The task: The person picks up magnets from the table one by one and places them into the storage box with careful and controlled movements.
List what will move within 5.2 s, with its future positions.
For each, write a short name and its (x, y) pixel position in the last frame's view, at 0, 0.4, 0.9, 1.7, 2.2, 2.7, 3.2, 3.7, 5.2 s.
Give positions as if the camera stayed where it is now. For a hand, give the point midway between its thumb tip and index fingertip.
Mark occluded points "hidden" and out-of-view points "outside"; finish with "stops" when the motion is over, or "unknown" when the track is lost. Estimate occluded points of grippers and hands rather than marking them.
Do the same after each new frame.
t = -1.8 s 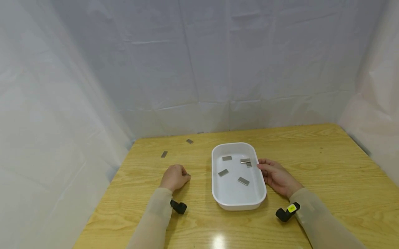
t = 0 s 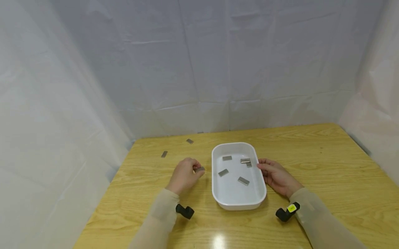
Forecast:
small rectangular silver magnet: (200, 169) (205, 171) (212, 173) (227, 176) (235, 177) (240, 187) (240, 185) (244, 177) (245, 177)
left hand: (198, 168) (203, 170) (210, 173) (225, 178) (230, 180) (233, 185) (233, 184) (237, 175) unknown

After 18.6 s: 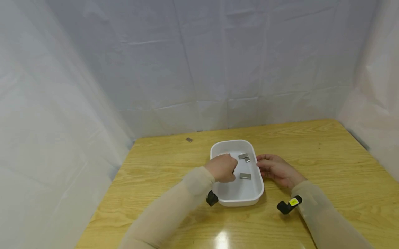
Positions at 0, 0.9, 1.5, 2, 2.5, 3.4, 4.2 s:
left hand: (226, 173) (225, 176) (222, 177) (222, 179) (224, 179) (220, 165) unknown

